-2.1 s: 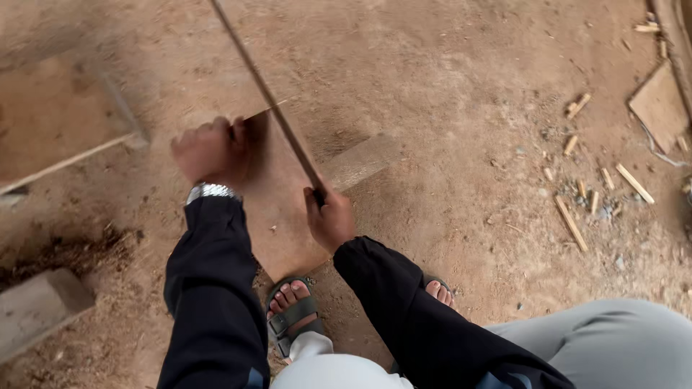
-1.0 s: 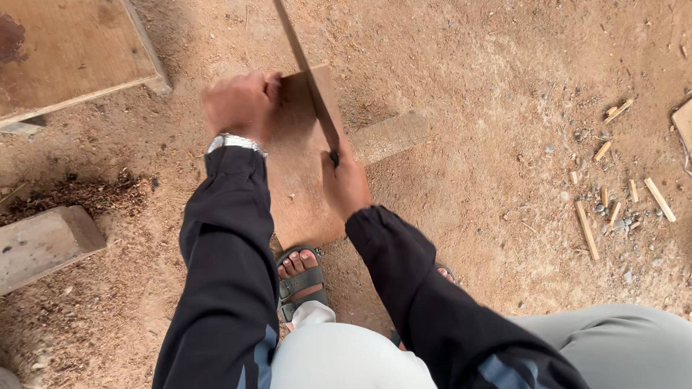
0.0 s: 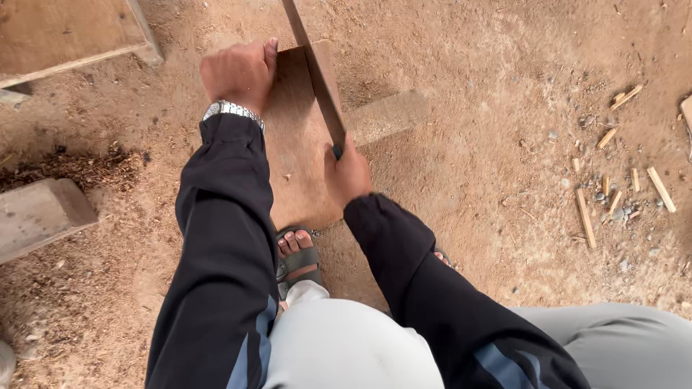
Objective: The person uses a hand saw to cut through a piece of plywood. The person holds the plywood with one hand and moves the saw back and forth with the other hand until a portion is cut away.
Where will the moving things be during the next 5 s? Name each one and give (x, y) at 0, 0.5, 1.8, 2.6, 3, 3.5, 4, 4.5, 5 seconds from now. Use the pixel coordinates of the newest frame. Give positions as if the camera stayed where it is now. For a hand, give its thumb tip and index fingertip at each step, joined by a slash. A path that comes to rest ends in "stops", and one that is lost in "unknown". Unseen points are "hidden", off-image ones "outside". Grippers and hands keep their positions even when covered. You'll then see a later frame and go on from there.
hand saw with dark handle: (314, 67) (319, 102) (323, 112) (308, 120) stops
silver metal wristwatch: (234, 110) (229, 108) (237, 120) (194, 193) (236, 216) (209, 267) (200, 273) (181, 319) (23, 357)
left hand: (273, 38)/(256, 68) (267, 36)/(253, 70) (273, 51)/(256, 83) (172, 51)/(201, 54) (244, 59)/(265, 70) (215, 134)/(230, 139) (206, 197)/(217, 198) (218, 275)/(227, 249) outside
right hand: (331, 157)/(340, 157) (332, 186)/(340, 178) (339, 206)/(348, 196) (348, 209)/(373, 176) (252, 184)/(261, 175) (242, 250)/(245, 225) (227, 281)/(229, 259) (214, 283)/(208, 279) (212, 289)/(200, 271)

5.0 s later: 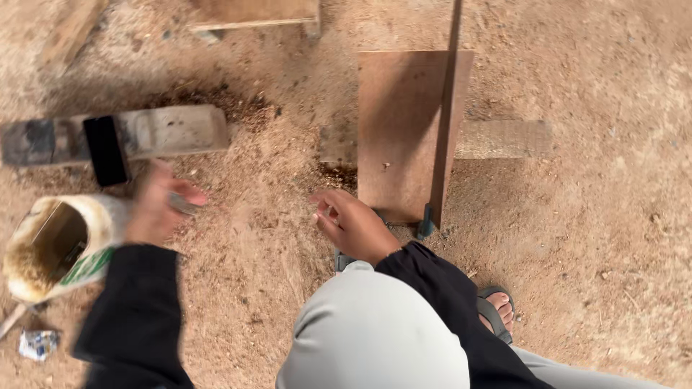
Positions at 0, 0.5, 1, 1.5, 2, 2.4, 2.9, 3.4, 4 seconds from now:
hand saw with dark handle: (447, 108) (447, 108) (470, 88) (473, 86) (463, 81) stops
silver metal wristwatch: (182, 203) (154, 123) (243, 112) stops
left hand: (161, 162)/(175, 165) (143, 86)/(158, 103) (262, 35)/(265, 48) (439, 47)/(419, 65) (439, 40)/(414, 67) (439, 41)/(419, 60) (436, 43)/(418, 62) (438, 43)/(417, 62) (433, 43)/(413, 66)
right hand: (316, 218)/(311, 200) (511, 176)/(508, 169) (430, 214)/(461, 194) (443, 192)/(460, 170) (438, 185)/(451, 168) stops

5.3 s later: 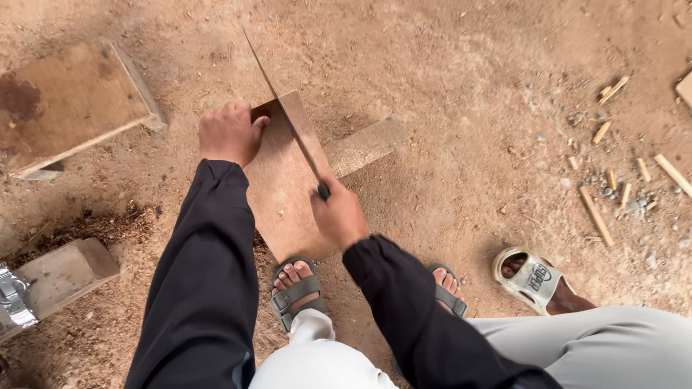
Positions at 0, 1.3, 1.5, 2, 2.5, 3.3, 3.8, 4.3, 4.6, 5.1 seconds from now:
hand saw with dark handle: (290, 122) (289, 123) (285, 118) (297, 128) (274, 120) (415, 68) (298, 125) (294, 139) (298, 140) (316, 133)
rectangular plywood piece: (283, 178) (283, 176) (283, 181) (287, 182) (280, 181) (283, 146) (302, 162) (329, 185) (332, 190) (301, 186)
left hand: (272, 120)/(242, 126) (276, 143)/(239, 114) (273, 142)/(240, 109) (279, 142)/(248, 115) (262, 139)/(229, 127) (228, 167)/(205, 162) (257, 204)/(253, 197) (270, 213)/(258, 215) (263, 197)/(239, 171) (230, 162)/(217, 160)
right hand: (314, 189)/(321, 177) (321, 204)/(326, 186) (315, 197)/(320, 180) (319, 204)/(326, 187) (316, 197)/(319, 190) (374, 138)/(375, 153) (323, 205)/(327, 212) (315, 217)/(319, 226) (317, 217)/(324, 230) (327, 206)/(331, 210)

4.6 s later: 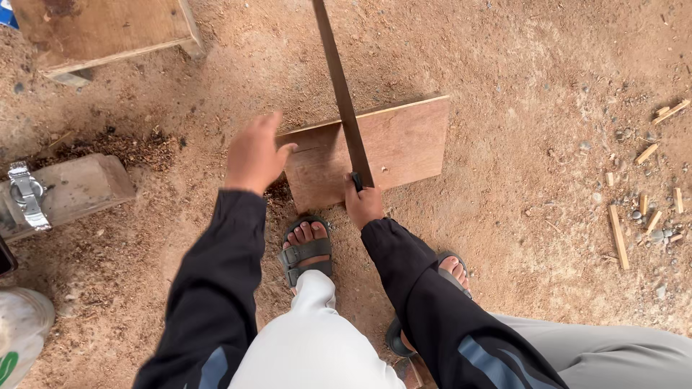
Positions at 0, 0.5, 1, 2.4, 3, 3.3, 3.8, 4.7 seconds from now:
hand saw with dark handle: (342, 92) (366, 84) (449, 19) (394, 46) (386, 44) (391, 55) (355, 61) (369, 56)
rectangular plywood piece: (370, 149) (340, 137) (313, 104) (314, 91) (324, 96) (320, 91) (323, 134) (335, 136)
left hand: (298, 141)/(279, 108) (274, 95)/(260, 91) outside outside (315, 9)/(278, 7) outside/(272, 10) (312, 44)/(287, 29) (331, 40)/(318, 32)
right hand: (344, 177)/(348, 191) (361, 164)/(363, 171) (412, 125)/(405, 135) (405, 151)/(406, 139) (379, 145)/(382, 140) (378, 151)/(382, 153) (365, 165)/(370, 161) (370, 175)/(376, 158)

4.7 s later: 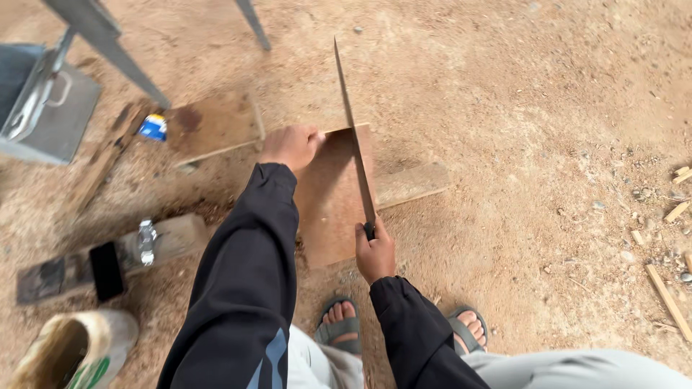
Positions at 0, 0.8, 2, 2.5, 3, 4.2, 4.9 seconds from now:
hand saw with dark handle: (357, 146) outside hidden hidden hidden outside (520, 8)
rectangular plywood piece: (333, 197) (431, 63) outside hidden hidden (561, 53) (477, 84)
long dark wooden beam: hidden hidden outside outside outside (341, 69) (345, 95)
left hand: (328, 136)/(322, 134) outside outside outside outside (296, 142)/(296, 105) (340, 136)/(327, 118)
right hand: (360, 227)/(367, 216) (506, 56)/(512, 71) outside outside unknown

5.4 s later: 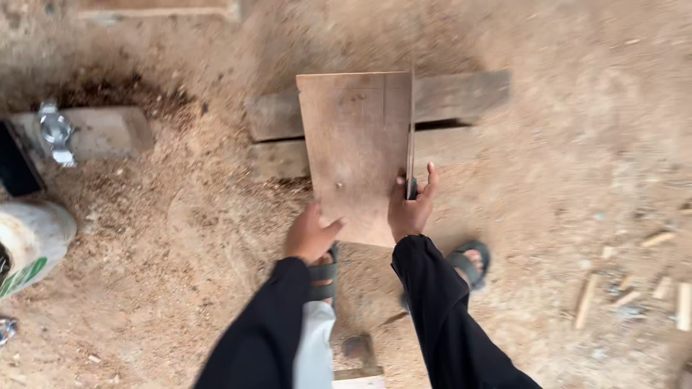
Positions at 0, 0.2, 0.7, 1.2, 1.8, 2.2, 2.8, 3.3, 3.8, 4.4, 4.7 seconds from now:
hand saw with dark handle: (412, 124) (424, 121) (461, 107) (408, 110) (405, 121) (410, 124) (397, 99) (401, 94) (400, 98) (397, 91) (399, 85)
rectangular plywood piece: (357, 157) (367, 151) (355, 173) (355, 173) (355, 173) (355, 173) (364, 160) (358, 153) (360, 152) (361, 151) (359, 143)
left hand: (339, 222)/(320, 213) (340, 211)/(316, 203) (312, 221)/(303, 218) (291, 275)/(292, 283) (290, 269)/(290, 274) (276, 271)/(272, 274) (376, 99)/(357, 108) (368, 72)/(343, 100) (365, 69)/(342, 101) (361, 67)/(344, 95) (362, 52)/(342, 81)
right hand: (402, 183)/(434, 170) (401, 189)/(432, 169) (433, 177)/(444, 169) (397, 163)/(408, 147) (385, 183)/(387, 189) (389, 193)/(390, 193) (384, 171)/(390, 174) (383, 166)/(385, 177) (377, 162)/(380, 173) (378, 171)/(394, 161) (376, 160)/(388, 150)

